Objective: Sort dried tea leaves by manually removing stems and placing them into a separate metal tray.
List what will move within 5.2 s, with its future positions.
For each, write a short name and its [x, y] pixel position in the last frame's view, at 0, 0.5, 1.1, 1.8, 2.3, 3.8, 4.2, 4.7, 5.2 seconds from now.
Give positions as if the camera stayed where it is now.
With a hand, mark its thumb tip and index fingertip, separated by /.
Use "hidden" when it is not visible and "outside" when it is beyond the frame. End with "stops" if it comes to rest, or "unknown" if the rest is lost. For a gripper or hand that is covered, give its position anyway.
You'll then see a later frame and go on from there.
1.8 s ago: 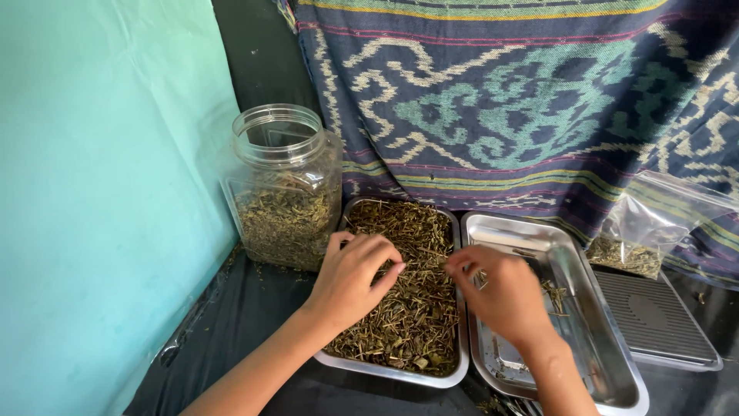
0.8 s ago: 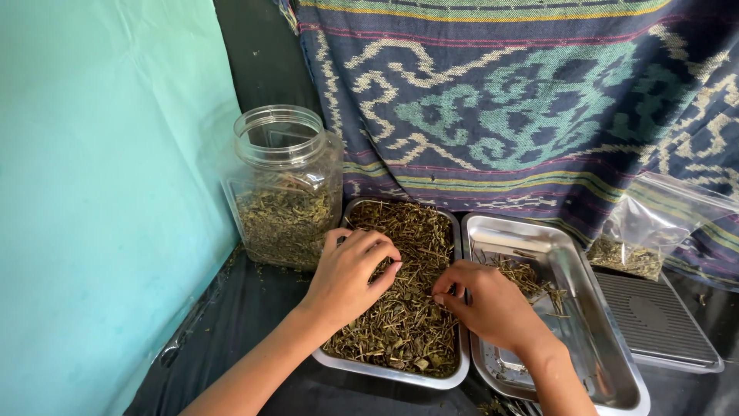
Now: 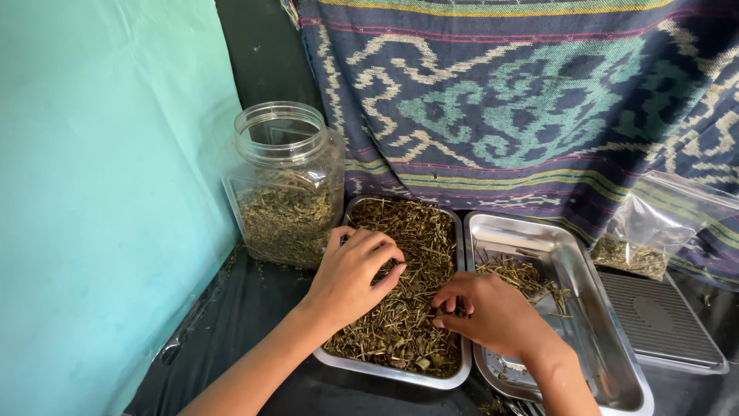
small dried tea leaf: hidden [428, 284] [410, 269] hidden hidden hidden hidden hidden hidden
left hand: [404, 268]/[402, 260] [422, 282]/[416, 270] [412, 275]/[413, 265] [407, 272]/[410, 265] [421, 280]/[421, 270] [392, 252]/[397, 246] [395, 273]/[390, 266] [398, 280]/[392, 277] [409, 280]/[405, 275]
right hand: [434, 321]/[433, 311] [430, 281]/[428, 280] [423, 289]/[420, 278] [427, 277]/[423, 275] [428, 272]/[425, 270] [424, 282]/[421, 267] [419, 287]/[419, 269] [417, 288]/[417, 272] [427, 279]/[420, 266]

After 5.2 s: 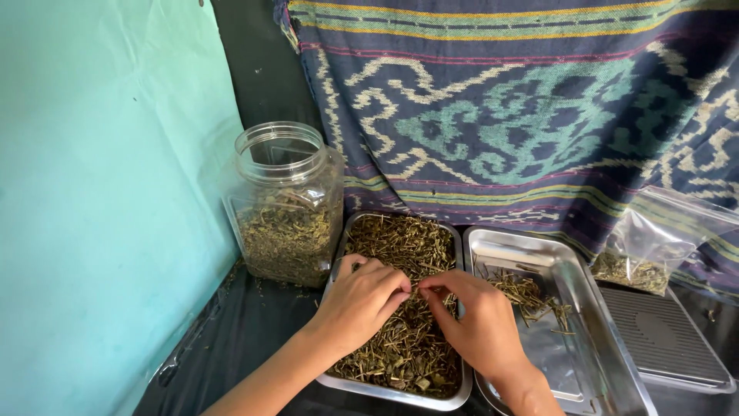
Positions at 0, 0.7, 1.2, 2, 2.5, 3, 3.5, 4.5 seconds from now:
left hand: [408, 296]/[404, 292] [399, 288]/[401, 280] [407, 292]/[409, 280] [387, 260]/[387, 258] [392, 269]/[393, 267] [415, 301]/[413, 288] stops
right hand: [425, 295]/[418, 282] [527, 253]/[526, 252] [441, 291]/[438, 275] [514, 259]/[515, 256] [421, 307]/[412, 290] [424, 300]/[423, 291] [422, 299]/[420, 291] [416, 306]/[415, 288]

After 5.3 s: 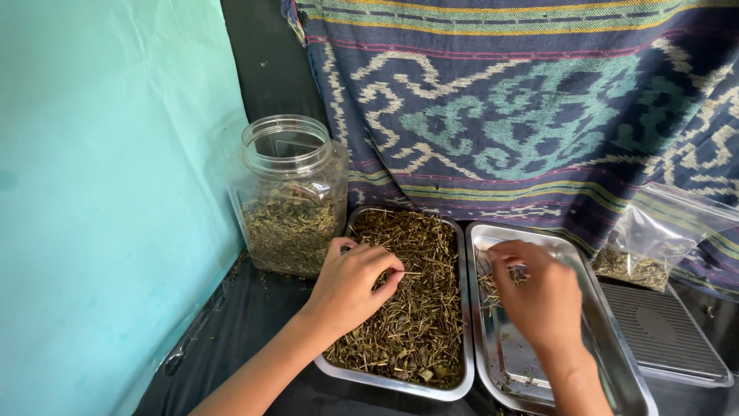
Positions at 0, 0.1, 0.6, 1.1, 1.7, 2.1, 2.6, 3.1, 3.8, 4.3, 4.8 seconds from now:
thin dried tea stem: [411, 273] [412, 273] [425, 280] hidden hidden hidden hidden hidden hidden hidden hidden
left hand: [401, 277]/[401, 274] [402, 278]/[402, 273] [417, 289]/[415, 283] [402, 276]/[401, 276] [410, 282]/[408, 279] [427, 299]/[420, 281] [410, 277]/[409, 273] [411, 282]/[412, 276] [407, 273]/[405, 270] stops
right hand: [492, 258]/[493, 252] [510, 256]/[509, 247] [437, 287]/[432, 277] [457, 284]/[442, 257] [451, 279]/[445, 276] [430, 291]/[425, 291] [460, 273]/[454, 270] [467, 266]/[468, 265] [496, 257]/[495, 257] [455, 287]/[449, 284] [453, 277]/[453, 279]

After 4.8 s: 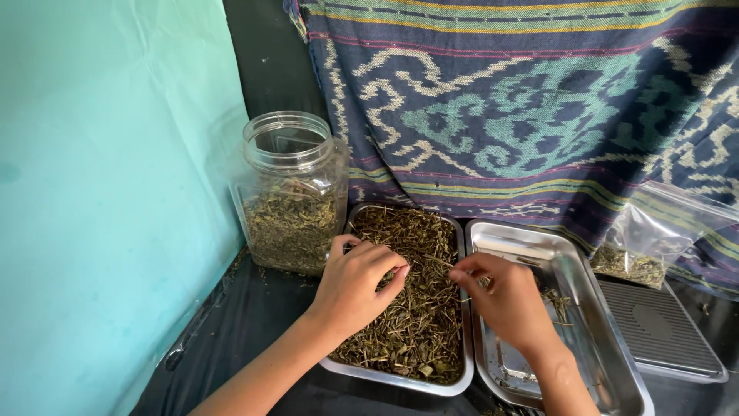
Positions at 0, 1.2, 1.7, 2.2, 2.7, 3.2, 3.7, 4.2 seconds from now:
left hand: [408, 270]/[404, 270] [422, 293]/[419, 280] [420, 289]/[417, 286] [401, 263]/[402, 267] stops
right hand: [453, 274]/[453, 276] [439, 295]/[437, 288] [439, 290]/[436, 284] [513, 266]/[508, 257] [493, 270]/[489, 262] [420, 311]/[414, 305] [420, 317]/[416, 316] [399, 352]/[400, 342]

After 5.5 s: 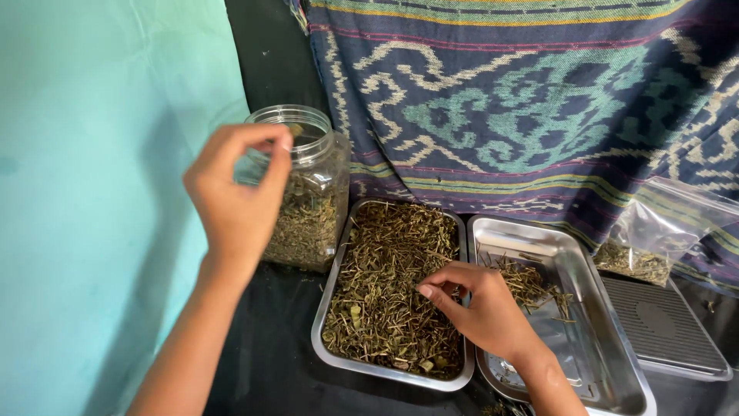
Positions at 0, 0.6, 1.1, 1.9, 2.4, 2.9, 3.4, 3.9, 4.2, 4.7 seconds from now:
thin dried tea stem: hidden hidden hidden hidden hidden hidden [422, 321] [425, 296] [427, 288] hidden
left hand: [281, 143]/[289, 139] [371, 181]/[375, 178] [398, 261]/[400, 258] [412, 278]/[412, 276] [423, 285]/[418, 281] [404, 268]/[406, 268] [407, 270]/[408, 269] [424, 300]/[421, 290] [422, 289]/[418, 286] [419, 283]/[414, 282]
right hand: [420, 291]/[418, 292] [428, 292]/[428, 278] [435, 295]/[428, 289] [424, 297]/[423, 293] [438, 289]/[434, 284] [503, 274]/[494, 265] [428, 318]/[426, 316] [430, 301]/[429, 295] [435, 296]/[432, 288] [458, 276]/[452, 271]

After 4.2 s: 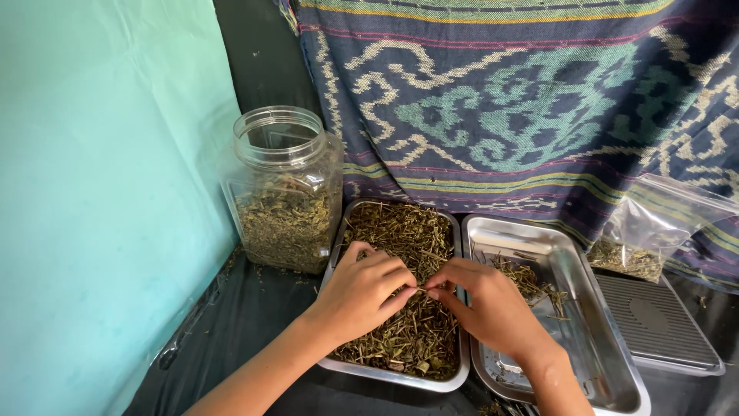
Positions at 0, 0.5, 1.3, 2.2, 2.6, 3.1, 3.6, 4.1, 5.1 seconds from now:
thin dried tea stem: hidden hidden hidden [422, 301] [422, 287] [419, 284] hidden hidden hidden
left hand: [416, 289]/[412, 286] [413, 283]/[408, 282] [403, 270]/[398, 273] [419, 295]/[415, 286] [417, 290]/[410, 288] [414, 287]/[409, 284] [410, 278]/[408, 279] [405, 272]/[401, 273] [422, 299]/[416, 292]
right hand: [429, 296]/[426, 288] [452, 275]/[446, 270] [429, 315]/[427, 312] [430, 300]/[430, 295] [435, 284]/[435, 279] [433, 288]/[425, 275] [477, 267]/[472, 259] [447, 324]/[450, 304] [429, 307]/[427, 308]

